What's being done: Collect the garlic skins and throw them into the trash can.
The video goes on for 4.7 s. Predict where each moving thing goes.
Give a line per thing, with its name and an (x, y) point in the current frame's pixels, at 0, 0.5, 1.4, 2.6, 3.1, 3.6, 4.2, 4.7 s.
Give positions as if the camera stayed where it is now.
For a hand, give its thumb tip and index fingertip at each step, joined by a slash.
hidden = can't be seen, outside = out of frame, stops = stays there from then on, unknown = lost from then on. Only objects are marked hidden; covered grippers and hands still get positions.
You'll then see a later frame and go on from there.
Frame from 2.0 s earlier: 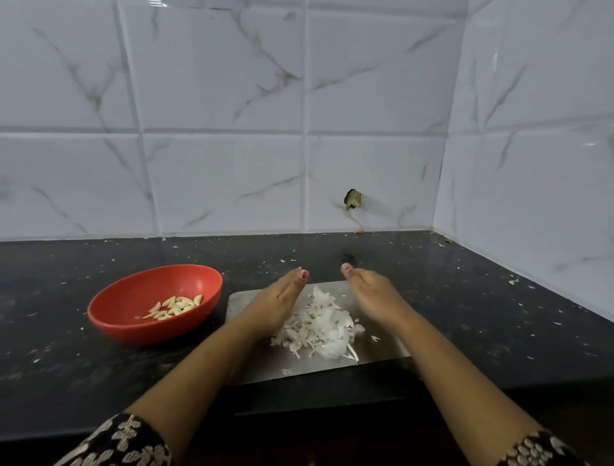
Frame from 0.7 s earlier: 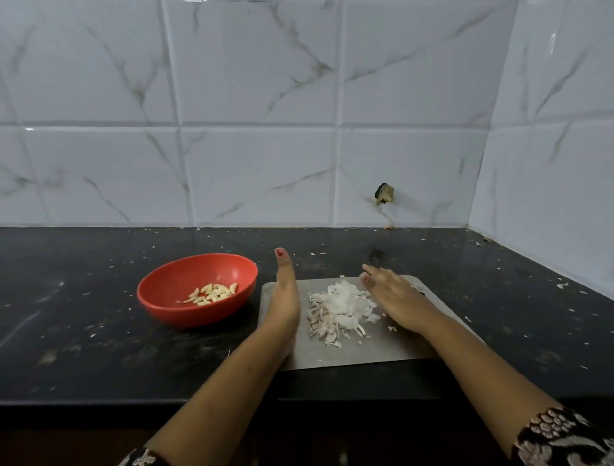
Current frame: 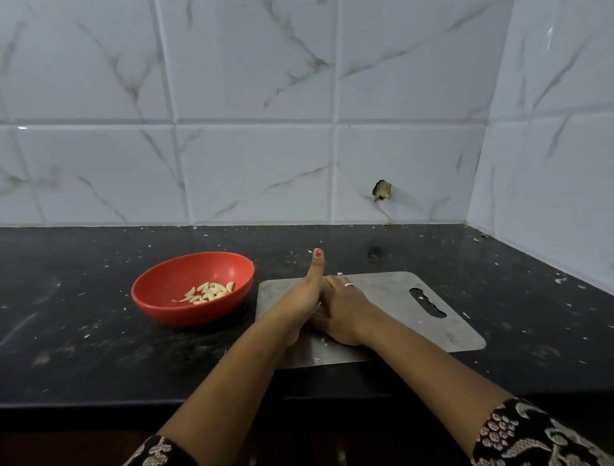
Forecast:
large pile of garlic skins: hidden hidden (96, 362) outside outside stops
small bunch of garlic skin scraps: hidden hidden (308, 333) (308, 333) (308, 333) (308, 333) (308, 333) (307, 315)
left hand: (324, 252)/(329, 286) (320, 263)/(322, 280) (23, 353)/(70, 333) outside outside outside (29, 393)/(9, 369) (264, 282)/(271, 289)
right hand: (303, 311)/(305, 285) (321, 311)/(312, 309) (73, 345)/(42, 359) outside outside outside (37, 402)/(10, 413) (281, 317)/(305, 275)

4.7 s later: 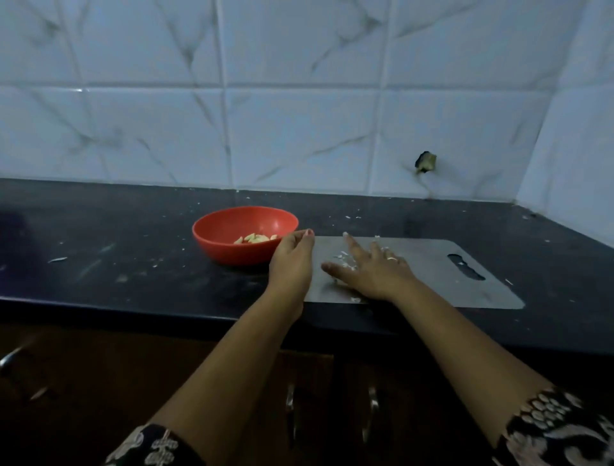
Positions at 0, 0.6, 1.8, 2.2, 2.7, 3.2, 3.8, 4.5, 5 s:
small bunch of garlic skin scraps: (347, 266) (340, 281) (349, 269) (276, 255) outside hidden hidden hidden hidden
red bowl of peeled garlic: (246, 234) (246, 234) (246, 234) (246, 234) (246, 234) hidden hidden (253, 235) (278, 248)
left hand: (311, 229)/(316, 237) (300, 218)/(309, 230) (281, 233)/(293, 246) (189, 252)/(226, 253) outside outside outside (197, 210)/(206, 218) (227, 213)/(237, 210)
right hand: (323, 265)/(345, 233) (338, 230)/(332, 230) (332, 238)/(344, 259) (264, 226)/(271, 242) outside outside outside (295, 222)/(318, 215) (331, 217)/(325, 221)

